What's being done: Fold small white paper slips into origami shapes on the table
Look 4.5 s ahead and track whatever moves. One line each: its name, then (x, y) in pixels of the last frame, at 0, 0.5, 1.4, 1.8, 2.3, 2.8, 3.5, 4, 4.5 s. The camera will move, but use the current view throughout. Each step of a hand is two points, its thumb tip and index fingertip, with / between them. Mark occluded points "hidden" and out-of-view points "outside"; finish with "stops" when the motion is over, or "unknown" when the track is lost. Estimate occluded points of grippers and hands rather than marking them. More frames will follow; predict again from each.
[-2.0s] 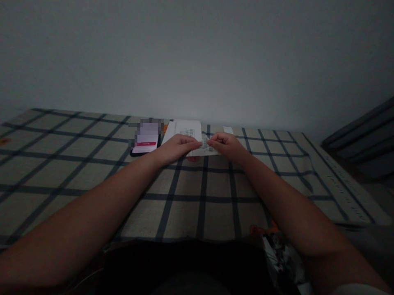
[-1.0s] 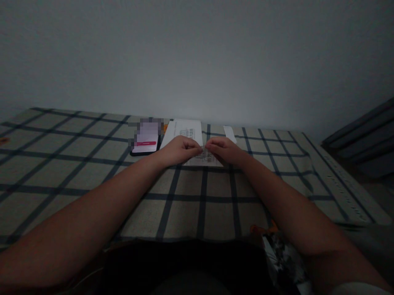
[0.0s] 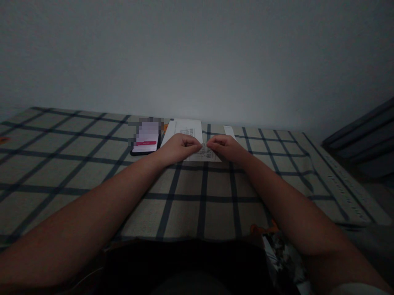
white printed paper slip: (204, 153) (201, 146) (196, 141) (195, 144) (195, 144) (196, 142) (199, 149) (198, 149) (201, 152)
left hand: (202, 147)/(200, 152) (200, 140)/(199, 146) (198, 133)/(193, 141) (202, 138)/(200, 144) (202, 139)/(201, 144) (199, 133)/(200, 139) (202, 140)/(204, 144) (201, 138)/(202, 145) (204, 145)/(202, 150)
right hand: (207, 145)/(208, 150) (207, 144)/(209, 149) (211, 137)/(215, 148) (210, 139)/(212, 147) (208, 143)/(209, 146) (210, 139)/(214, 148) (207, 144)/(209, 151) stops

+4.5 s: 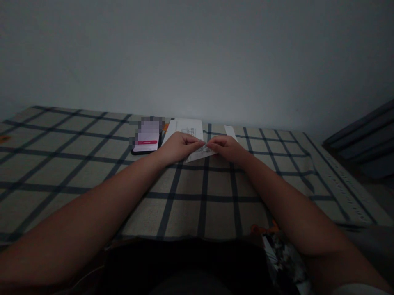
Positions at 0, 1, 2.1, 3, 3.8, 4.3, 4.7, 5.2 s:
white printed paper slip: (202, 152) (209, 148) (209, 151) (204, 143) (202, 152) (202, 149) (199, 145) (199, 144)
left hand: (205, 144)/(202, 149) (204, 148)/(200, 156) (199, 147)/(198, 154) (206, 147)/(195, 159) (203, 149)/(195, 157) (204, 142)/(203, 148) (200, 138)/(203, 133) (200, 137)/(203, 134)
right hand: (207, 145)/(207, 150) (210, 141)/(212, 144) (210, 142)/(213, 146) (212, 135)/(214, 139) (208, 143)/(212, 148) (208, 142)/(212, 149) (205, 153)/(203, 142) (205, 151)/(203, 144)

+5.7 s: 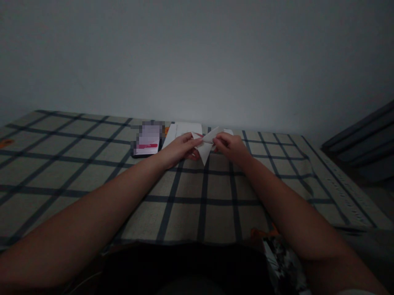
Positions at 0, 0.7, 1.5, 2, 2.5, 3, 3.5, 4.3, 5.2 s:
white printed paper slip: (206, 144) (206, 144) (201, 144) (199, 145) (198, 140) (200, 136) (200, 135) (202, 147) (204, 142)
left hand: (203, 140)/(203, 141) (200, 139)/(201, 143) (200, 137)/(193, 145) (199, 136)/(193, 144) (188, 128)/(188, 135) (185, 128)/(185, 127) (184, 127)/(184, 128) (202, 139)/(205, 136) (203, 143)/(192, 117)
right hand: (214, 141)/(214, 145) (215, 140)/(217, 144) (214, 141)/(213, 137) (210, 147)/(210, 145) (219, 148)/(213, 146) (208, 153)/(209, 140) (209, 151)/(210, 144) (209, 149)/(209, 148) (210, 144)/(212, 142)

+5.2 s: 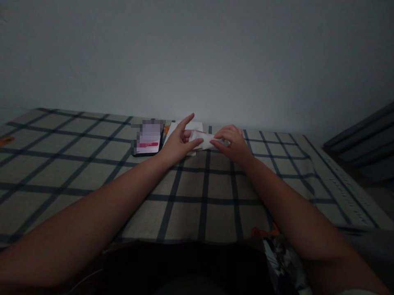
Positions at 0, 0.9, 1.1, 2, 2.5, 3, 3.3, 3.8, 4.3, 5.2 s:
white printed paper slip: (204, 141) (206, 138) (206, 139) (206, 141) (205, 137) (205, 138) (205, 141) (204, 143) (205, 143) (203, 159)
left hand: (204, 142)/(193, 116) (206, 151)/(205, 144) (204, 153)/(204, 146) (205, 153)/(205, 150) (202, 143)/(197, 136) (204, 139)/(199, 125) (202, 142)/(198, 124) (202, 139)/(202, 140) (203, 138)/(202, 141) (205, 146)/(202, 151)
right hand: (211, 143)/(213, 141) (214, 140)/(216, 141) (213, 141)/(215, 141) (213, 140)/(216, 141) (213, 140)/(214, 138) (210, 144)/(214, 133) (210, 141)/(211, 139) (208, 144)/(212, 146) (208, 145)/(212, 147) (209, 143)/(213, 151)

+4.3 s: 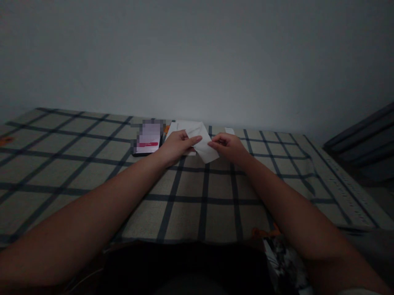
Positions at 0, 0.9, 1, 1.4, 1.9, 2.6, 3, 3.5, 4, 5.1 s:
white printed paper slip: (204, 143) (203, 158) (204, 158) (203, 158) (204, 159) (207, 156) (206, 149) (207, 140) (206, 138) (208, 135)
left hand: (203, 138)/(202, 140) (205, 146)/(202, 151) (205, 146)/(202, 151) (206, 147)/(201, 152) (206, 147)/(202, 152) (205, 140)/(205, 146) (205, 143)/(201, 150) (205, 139)/(203, 147) (204, 138)/(198, 147) (206, 146)/(202, 149)
right hand: (208, 144)/(211, 146) (209, 143)/(213, 150) (209, 143)/(213, 151) (210, 143)/(214, 151) (210, 143)/(213, 151) (213, 138)/(216, 146) (215, 134)/(217, 143) (212, 139)/(218, 148) stops

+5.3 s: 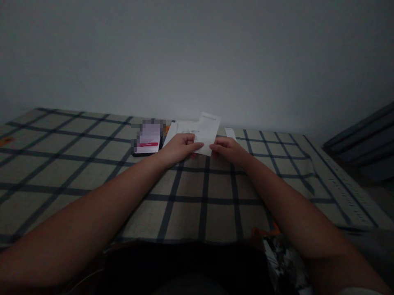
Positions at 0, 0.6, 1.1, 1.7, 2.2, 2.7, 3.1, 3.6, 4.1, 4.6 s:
white printed paper slip: (207, 134) (210, 134) (208, 139) (212, 137) (212, 135) (205, 143) (202, 151) (200, 155) (199, 159) (198, 163)
right hand: (210, 146)/(213, 153) (211, 143)/(211, 149) (210, 145)/(205, 145) (213, 139)/(213, 141) (214, 138)/(216, 142) (209, 146)/(205, 144) (210, 143)/(211, 146) (210, 142)/(212, 147) (212, 141)/(210, 147) (208, 147)/(209, 149)

